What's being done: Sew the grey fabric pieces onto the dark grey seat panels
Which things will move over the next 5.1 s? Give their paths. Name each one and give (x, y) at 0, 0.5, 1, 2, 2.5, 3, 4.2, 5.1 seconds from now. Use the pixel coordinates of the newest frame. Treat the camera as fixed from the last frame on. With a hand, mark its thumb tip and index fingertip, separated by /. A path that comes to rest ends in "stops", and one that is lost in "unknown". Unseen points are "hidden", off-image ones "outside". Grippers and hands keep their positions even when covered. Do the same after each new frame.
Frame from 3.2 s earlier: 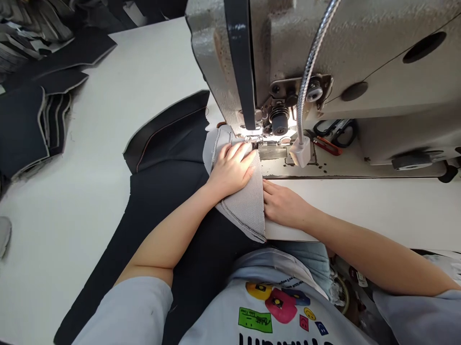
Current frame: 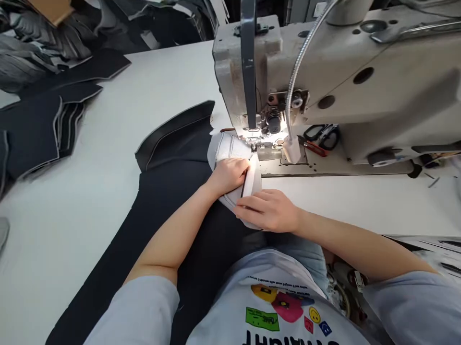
dark grey seat panel: (169, 192) (177, 184) (180, 182) (179, 173) (181, 175) (178, 173) (172, 171) (172, 164)
narrow grey fabric strip: (251, 177) (244, 181) (254, 183) (254, 177) (253, 175) (254, 161) (253, 160) (251, 154)
left hand: (245, 170)/(246, 171) (243, 173)/(249, 172) (246, 169)/(252, 158) (256, 166)/(253, 154) (250, 183)/(257, 165) (255, 173)/(255, 163) (247, 171)/(250, 169) (244, 156)/(246, 158)
right hand: (243, 212)/(238, 212) (259, 197)/(245, 192) (261, 203)/(248, 200) (254, 200)/(238, 190) (250, 202)/(243, 197) (255, 189)/(249, 189) (257, 187)/(252, 179) (258, 171)/(255, 163)

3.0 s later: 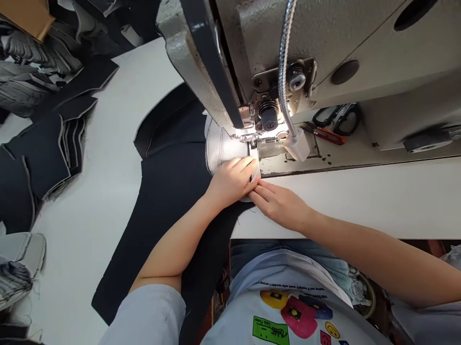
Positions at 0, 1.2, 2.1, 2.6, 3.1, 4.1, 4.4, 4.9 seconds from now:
dark grey seat panel: (169, 187) (163, 184) (157, 176) (147, 173) (138, 171) (124, 215) (100, 242) (71, 233)
narrow grey fabric strip: (254, 161) (254, 159) (251, 152) hidden hidden (229, 103) (195, 146) hidden
left hand: (257, 175)/(257, 163) (248, 173)/(253, 169) (244, 156)/(246, 156) (245, 151)/(247, 153) (244, 139)/(246, 143) (222, 136)/(223, 133) (184, 177)/(188, 170) (212, 158)/(209, 137)
right hand: (258, 195)/(252, 194) (262, 190)/(256, 181) (261, 171)/(257, 161) (263, 166)/(258, 154) (264, 164)/(259, 157) (269, 169)/(262, 166) stops

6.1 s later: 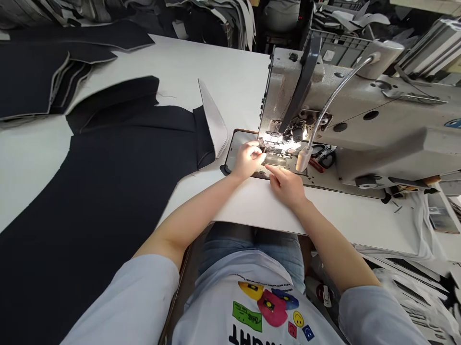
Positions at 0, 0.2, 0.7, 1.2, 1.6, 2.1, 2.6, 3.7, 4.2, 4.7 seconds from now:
red-handled thread snips: (316, 164) (316, 164) (316, 164) (316, 164) (316, 164) (316, 164) (316, 164) (295, 175) (276, 179) (294, 176)
left hand: (264, 154)/(260, 157) (262, 148)/(260, 152) (269, 148)/(261, 153) (272, 185)/(263, 188) (273, 196)/(269, 199) (273, 185)/(273, 187) (265, 178)/(273, 178) (259, 195)/(264, 176) (258, 182)/(266, 180) (263, 169)/(263, 175)
right hand: (273, 175)/(266, 166) (275, 166)/(292, 135) (277, 159)/(303, 125) (271, 172)/(277, 147) (269, 168)/(265, 164) (281, 180)/(276, 183) (269, 198)/(261, 188) (291, 177)/(289, 175) (274, 181)/(264, 177) (285, 172)/(282, 169)

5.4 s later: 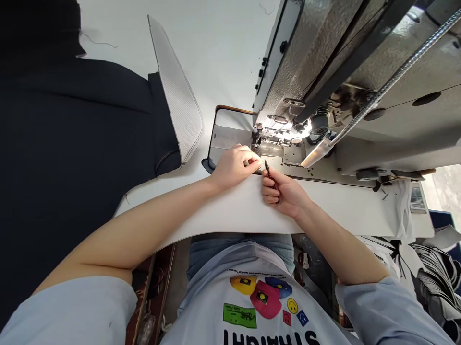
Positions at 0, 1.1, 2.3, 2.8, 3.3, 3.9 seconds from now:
dark grey seat panel: (54, 158) (54, 158) (54, 158) (54, 158) (54, 158) outside
red-handled thread snips: (269, 174) (271, 173) (267, 161) (278, 213) (281, 163) (352, 183)
left hand: (259, 161)/(255, 170) (248, 138)/(250, 147) (254, 137)/(255, 142) (247, 146)/(249, 146) (252, 179)/(251, 160) (80, 112)/(46, 94)
right hand: (267, 168)/(265, 175) (267, 174)/(269, 171) (267, 160)/(257, 143) (275, 201)/(258, 192) (272, 165)/(268, 158) (308, 183)/(302, 175)

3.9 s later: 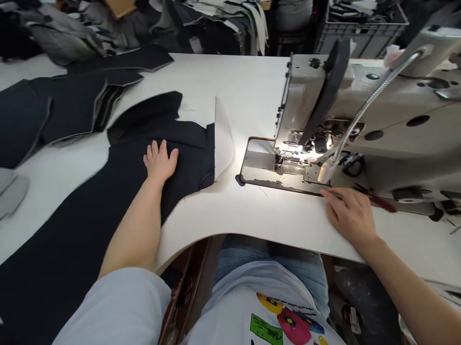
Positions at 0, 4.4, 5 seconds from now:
dark grey seat panel: (115, 201) (308, 254) (305, 226)
red-handled thread snips: (375, 198) hidden (408, 210)
pale curved template piece: hidden (291, 221) (231, 196)
left hand: (175, 147)/(162, 139) (281, 212)/(287, 212) (244, 180)/(261, 170)
right hand: (330, 199)/(322, 191) (279, 194)/(274, 199) (293, 185)/(282, 179)

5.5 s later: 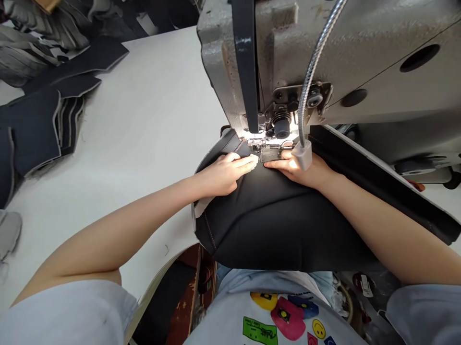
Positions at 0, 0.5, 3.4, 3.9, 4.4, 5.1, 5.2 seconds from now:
dark grey seat panel: (288, 218) (286, 217) hidden (179, 254) (212, 231) (225, 234) (226, 234)
pale curved template piece: (216, 190) (216, 193) (228, 181) (228, 181) (247, 152) (253, 153) (253, 153)
left hand: (234, 177)/(256, 164) (238, 167)/(258, 159) (232, 256)/(234, 241) (153, 176)/(133, 185) (232, 168)/(253, 155) (250, 162)/(257, 159) (253, 162)/(257, 160)

